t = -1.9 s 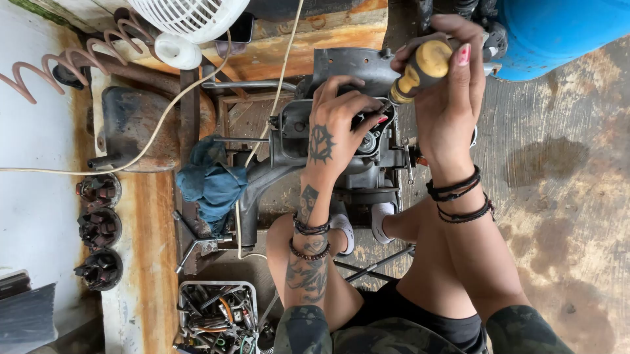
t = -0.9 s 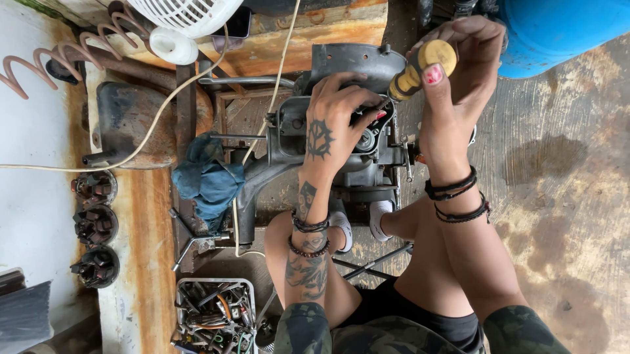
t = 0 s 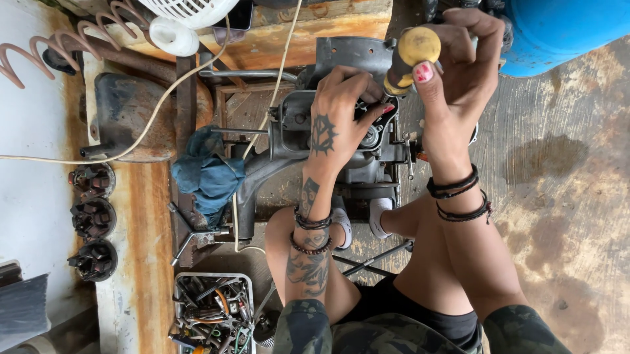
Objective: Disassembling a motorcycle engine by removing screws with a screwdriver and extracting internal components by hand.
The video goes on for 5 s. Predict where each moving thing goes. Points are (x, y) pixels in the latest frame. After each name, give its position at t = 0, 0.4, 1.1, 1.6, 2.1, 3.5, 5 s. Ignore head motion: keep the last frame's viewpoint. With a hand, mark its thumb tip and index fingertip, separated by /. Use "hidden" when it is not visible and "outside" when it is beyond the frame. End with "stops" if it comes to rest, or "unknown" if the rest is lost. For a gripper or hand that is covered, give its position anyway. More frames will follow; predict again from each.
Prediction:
yellow and black screwdriver: (404, 71) (415, 76) (417, 75) (412, 73) (411, 73) (412, 81) (420, 75)
left hand: (397, 106)/(372, 100) (392, 106)/(390, 95) (399, 106)/(384, 96) (388, 105)/(388, 93) (392, 104)/(379, 94) (391, 108)/(383, 97) (395, 107)/(387, 95)
right hand: (419, 67)/(452, 26) (476, 51)/(449, 37) (429, 59)/(444, 35) (440, 54)/(442, 31) (442, 57)/(446, 30) (424, 77)/(442, 17) (453, 60)/(444, 38)

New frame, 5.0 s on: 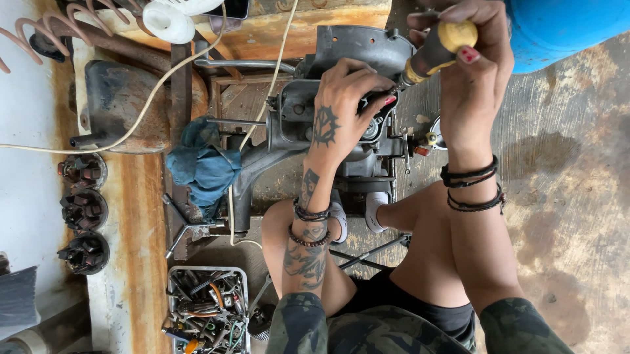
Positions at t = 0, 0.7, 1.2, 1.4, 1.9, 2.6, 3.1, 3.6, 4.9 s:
yellow and black screwdriver: (426, 62) (429, 63) (420, 62) (425, 59) (430, 57) (413, 79) (414, 71) stops
left hand: (397, 98)/(389, 85) (395, 95)/(385, 85) (407, 100)/(378, 91) (391, 89)/(393, 63) (397, 89)/(392, 79) (385, 105)/(370, 95) (388, 94)/(394, 88) (395, 93)/(392, 85) (397, 98)/(387, 88)
right hand: (462, 46)/(452, 23) (460, 41)/(443, 20) (428, 46)/(452, 20) (449, 40)/(453, 20) (465, 40)/(448, 12) (428, 39)/(468, 18) (421, 59)/(445, 28) (427, 65)/(455, 34) (465, 62)/(446, 28)

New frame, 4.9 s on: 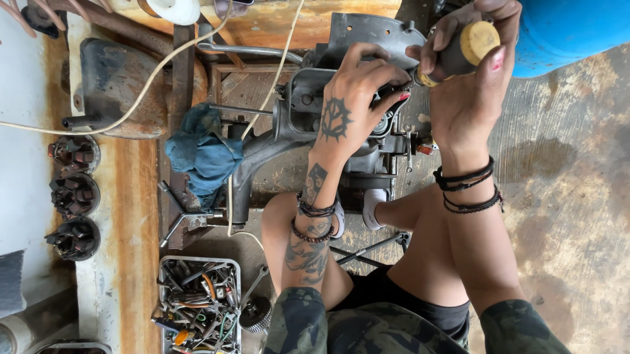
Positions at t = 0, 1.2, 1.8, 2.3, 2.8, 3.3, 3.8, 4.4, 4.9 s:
yellow and black screwdriver: (443, 63) (434, 53) (440, 55) (440, 54) (438, 53) (426, 57) (436, 57) (438, 45) (440, 59)
left hand: (412, 91)/(402, 81) (406, 90)/(384, 81) (401, 91)/(403, 79) (409, 91)/(394, 80) (410, 85)/(406, 73) (415, 88)/(387, 82) (412, 90)/(401, 80) (401, 87)/(407, 66) (411, 92)/(394, 80)
right hand: (497, 54)/(475, 19) (452, 40)/(459, 8) (475, 47)/(465, 25) (488, 33)/(475, 18) (489, 33)/(476, 2) (419, 64)/(459, 6) (420, 53)/(458, 20) (454, 38)/(484, 16) (447, 45)/(483, 15)

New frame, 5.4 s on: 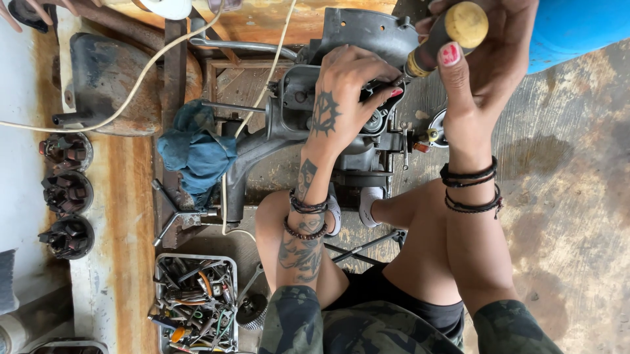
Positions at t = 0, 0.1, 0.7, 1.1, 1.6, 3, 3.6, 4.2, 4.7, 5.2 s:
yellow and black screwdriver: (433, 52) (433, 52) (436, 64) (436, 64) (434, 62) (447, 56) (440, 52) (431, 53) stops
left hand: (401, 88)/(395, 75) (406, 88)/(393, 75) (409, 87)/(401, 80) (408, 90)/(399, 83) (404, 90)/(396, 82) (409, 85)/(402, 75) (404, 85)/(404, 72) (405, 84)/(379, 79) (402, 82)/(400, 73) (400, 85)/(398, 75)
right hand: (448, 50)/outside (456, 46)/outside (435, 58)/(476, 30) (437, 56)/(481, 21) (440, 47)/(489, 15) (477, 33)/outside (477, 48)/(498, 7) (451, 53)/(477, 12) (464, 41)/(473, 11) (452, 41)/(474, 17)

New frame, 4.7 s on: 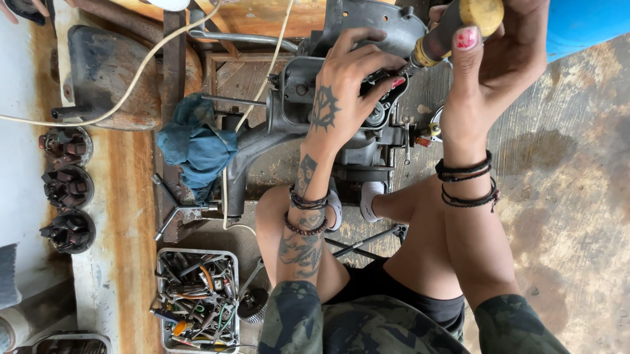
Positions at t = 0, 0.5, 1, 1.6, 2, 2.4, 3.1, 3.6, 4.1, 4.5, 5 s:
left hand: (404, 75)/(402, 66) (402, 79)/(400, 68) (410, 77)/(391, 68) (410, 78)/(388, 73) (406, 78)/(405, 52) (410, 79)/(397, 71) (401, 77)/(399, 63) (409, 79)/(383, 75) (416, 83)/(398, 69) (417, 78)/(389, 73) (399, 81)/(392, 66)
right hand: (469, 31)/(479, 0) (456, 31)/(479, 7) (480, 24)/outside (489, 25)/(478, 1) (495, 15)/(469, 11) (476, 33)/(455, 16) (487, 18)/outside (484, 20)/outside (472, 31)/(465, 6) (474, 31)/(468, 10) (492, 19)/(476, 5)

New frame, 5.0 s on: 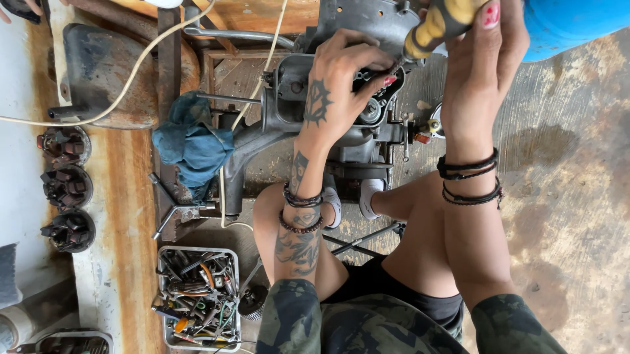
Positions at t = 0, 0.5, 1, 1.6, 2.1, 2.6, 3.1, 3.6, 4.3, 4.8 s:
yellow and black screwdriver: (429, 33) (417, 39) (409, 33) (409, 46) (417, 44) (414, 53) (409, 51) (453, 46) (410, 52) (414, 52)
left hand: (395, 77)/(389, 62) (398, 77)/(380, 71) (387, 76)/(393, 65) (395, 73)/(386, 66) (400, 74)/(389, 68) (404, 81)/(382, 74) (393, 76)/(390, 72) (412, 86)/(400, 71) (400, 69)/(390, 63) (402, 73)/(395, 70)
right hand: (488, 13)/outside (480, 30)/outside (423, 38)/outside (423, 51)/(424, 8) (442, 58)/(452, 16) (442, 62)/(421, 10) (421, 63)/(422, 16) (433, 13)/(510, 9) (434, 63)/(418, 51) (421, 63)/(414, 27)

